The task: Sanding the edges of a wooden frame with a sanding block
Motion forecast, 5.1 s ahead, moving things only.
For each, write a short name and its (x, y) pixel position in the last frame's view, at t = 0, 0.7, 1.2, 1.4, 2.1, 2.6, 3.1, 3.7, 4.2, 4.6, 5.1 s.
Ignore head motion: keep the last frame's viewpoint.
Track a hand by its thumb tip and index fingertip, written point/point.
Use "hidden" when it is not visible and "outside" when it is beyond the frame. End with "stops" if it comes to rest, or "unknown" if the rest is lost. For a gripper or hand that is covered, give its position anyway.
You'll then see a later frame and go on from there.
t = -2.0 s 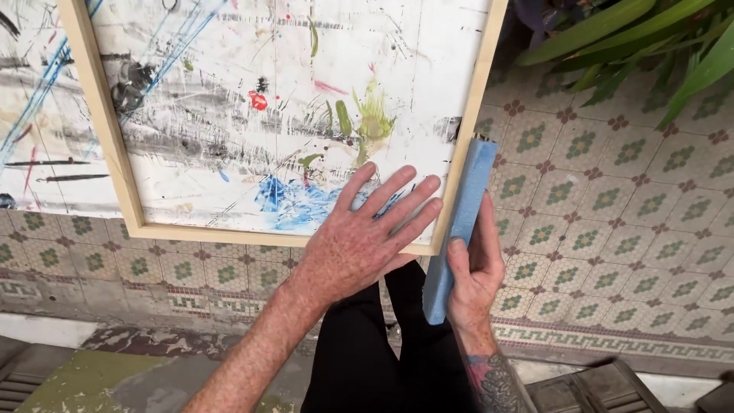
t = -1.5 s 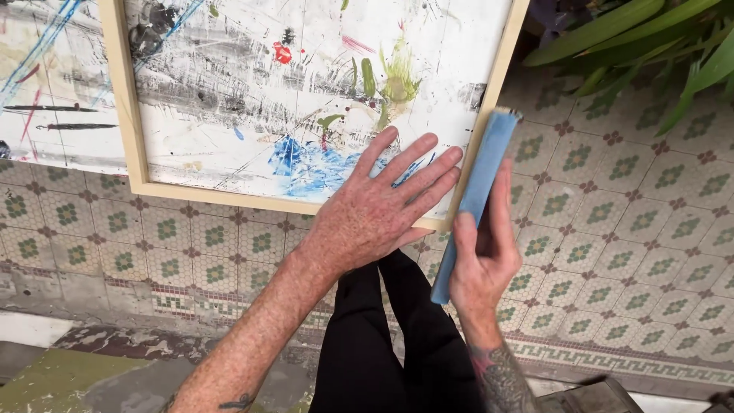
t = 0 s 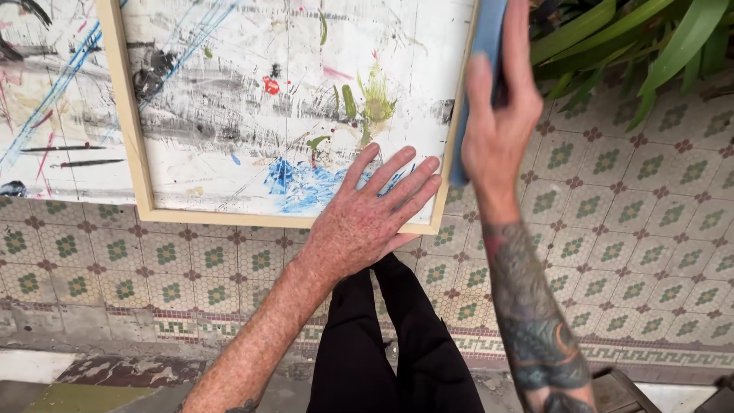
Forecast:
blue sanding block: (477, 80) (481, 89) outside (459, 168) outside outside outside outside outside outside outside
light wooden frame: (289, 80) (299, 88) (294, 57) (292, 45) (306, 46) (285, 47) (288, 60) (308, 54) (297, 55) (290, 53) (293, 41)
left hand: (410, 239)/(438, 178) (410, 240)/(439, 175) (409, 242)/(439, 180) (411, 245)/(433, 185) (411, 247)/(443, 185) (408, 244)/(437, 188) (409, 249)/(435, 194) (414, 242)/(437, 191) stops
right hand: (475, 70)/(484, 37) (479, 96)/(514, 45) outside (454, 165)/(482, 121) outside outside outside outside outside outside outside

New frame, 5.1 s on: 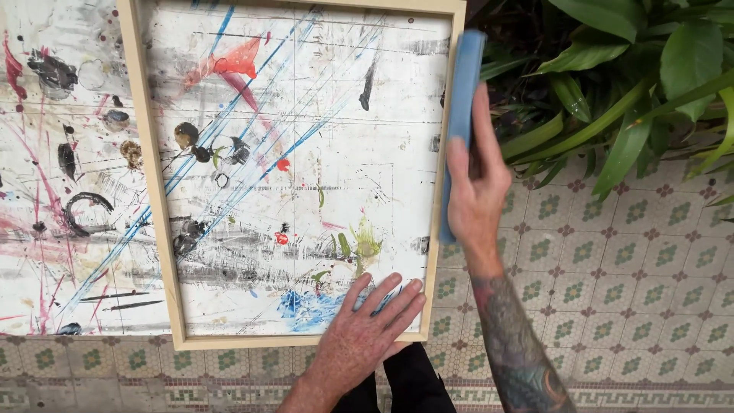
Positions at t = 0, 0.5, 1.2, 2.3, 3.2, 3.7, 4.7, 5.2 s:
blue sanding block: (460, 133) (451, 127) (376, 404) (482, 233) (460, 229) (477, 212) (454, 245) (443, 311)
light wooden frame: (296, 172) (285, 173) (291, 162) (276, 216) (282, 206) (297, 193) (275, 245) (267, 249)
left hand: (399, 342)/(423, 293) (403, 338)/(418, 288) (283, 42)/outside (100, 238)/(84, 225) (122, 235)/(77, 211) (419, 343)/(446, 293) (411, 337)/(433, 268) (411, 339)/(431, 270)
right hand: (457, 148)/(482, 102) (443, 143)/(463, 103) outside/(399, 347) (504, 251)/(468, 162) (481, 248)/(464, 162) (502, 237)/(493, 162) (455, 267)/(472, 227) (445, 314)/(464, 270)

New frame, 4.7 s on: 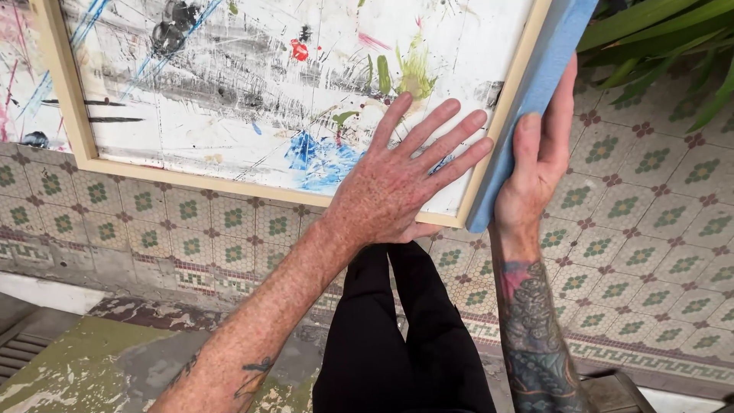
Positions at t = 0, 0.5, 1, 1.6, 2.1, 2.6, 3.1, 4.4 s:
blue sanding block: (528, 109) (486, 203) (473, 234) (500, 150) (462, 249) (490, 159) (513, 86) (501, 95)
light wooden frame: (287, 86) (275, 88) (280, 90) (269, 77) (277, 71) (276, 66) (321, 51) (374, 35)
left hand: (436, 236)/(489, 142) (436, 238)/(487, 143) (435, 236)/(486, 143) (435, 232)/(488, 141) (430, 233)/(482, 144) (430, 232)/(479, 143) (451, 237)/(472, 147) (445, 226)/(465, 144)
right hand: (524, 138)/(560, 87) (492, 202)/(523, 158) (481, 226)/(511, 187) (497, 164)/(531, 122) (468, 233)/(497, 197) (490, 169)/(520, 133) (511, 98)/(547, 41) (489, 129)/(524, 80)

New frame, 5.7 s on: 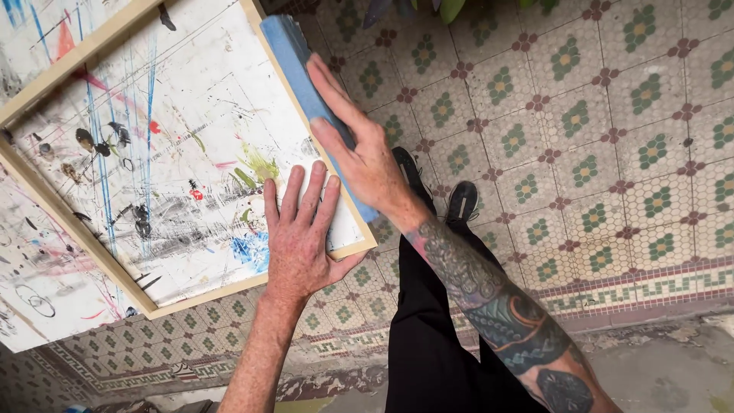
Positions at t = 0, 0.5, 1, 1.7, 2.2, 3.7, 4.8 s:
blue sanding block: (318, 115) (287, 51) (282, 51) outside (276, 14) (318, 130) outside
light wooden frame: (183, 155) (177, 141) (182, 172) (210, 193) (201, 188) (196, 189) (193, 185)
left hand: (371, 253)/(338, 185) (370, 256)/(341, 188) (378, 263)/(345, 187) (385, 266)/(347, 173) (378, 252)/(343, 170) (371, 255)/(350, 192) (357, 258)/(342, 211)
right hand: (325, 144)/(321, 90) (295, 85)/(290, 26) (283, 61)/(283, 2) (272, 12)/outside (263, 11)/outside (315, 127)/(323, 82) (273, 31)/outside

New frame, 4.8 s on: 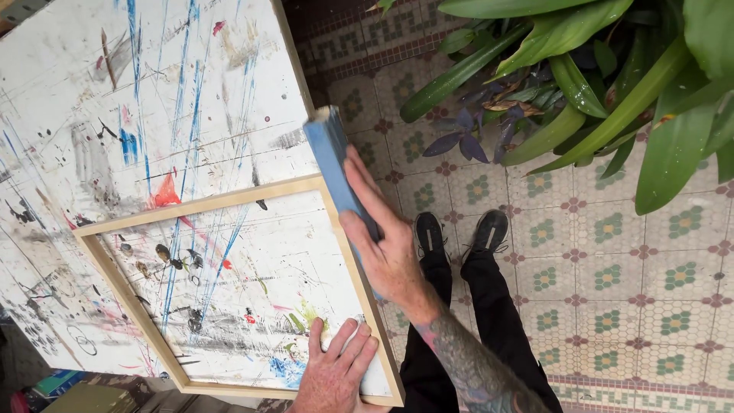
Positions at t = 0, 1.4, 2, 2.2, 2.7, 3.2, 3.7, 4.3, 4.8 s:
blue sanding block: (346, 197) (382, 323) (345, 212) (382, 334) (385, 334) (366, 243) (352, 203) (380, 303) (392, 334)
left hand: (380, 395)/(375, 344) (389, 412)/(373, 342) (396, 411)/(374, 342) (395, 412)/(373, 345) (396, 410)/(375, 340) (397, 410)/(376, 337) (393, 407)/(374, 334) stops
right hand: (351, 231)/(355, 182) (372, 330)/(381, 284) (347, 242)/(353, 191) (375, 343)/(382, 300) (377, 349)/(385, 313) (369, 281)/(377, 242) (360, 243)/(364, 204) (378, 321)/(384, 291) (389, 346)/(393, 315)

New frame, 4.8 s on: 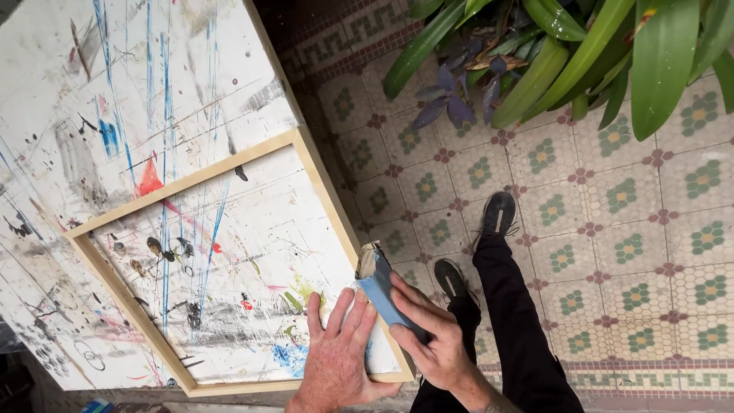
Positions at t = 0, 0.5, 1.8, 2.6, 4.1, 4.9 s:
blue sanding block: (390, 298) (368, 247) (382, 193) (425, 318) (382, 286) outside
light wooden frame: (241, 275) (241, 274) (248, 265) (231, 271) (250, 299) (257, 280)
left hand: (405, 384)/(374, 306) (405, 385)/(375, 307) (416, 386)/(383, 300) (407, 378)/(379, 298) (410, 375)/(373, 293) (400, 388)/(390, 327)
right hand: (388, 312)/(388, 278) (371, 277)/(372, 243) (383, 222)/(399, 174) (421, 326)/(437, 283) (391, 319)/(392, 282) outside/(529, 407)

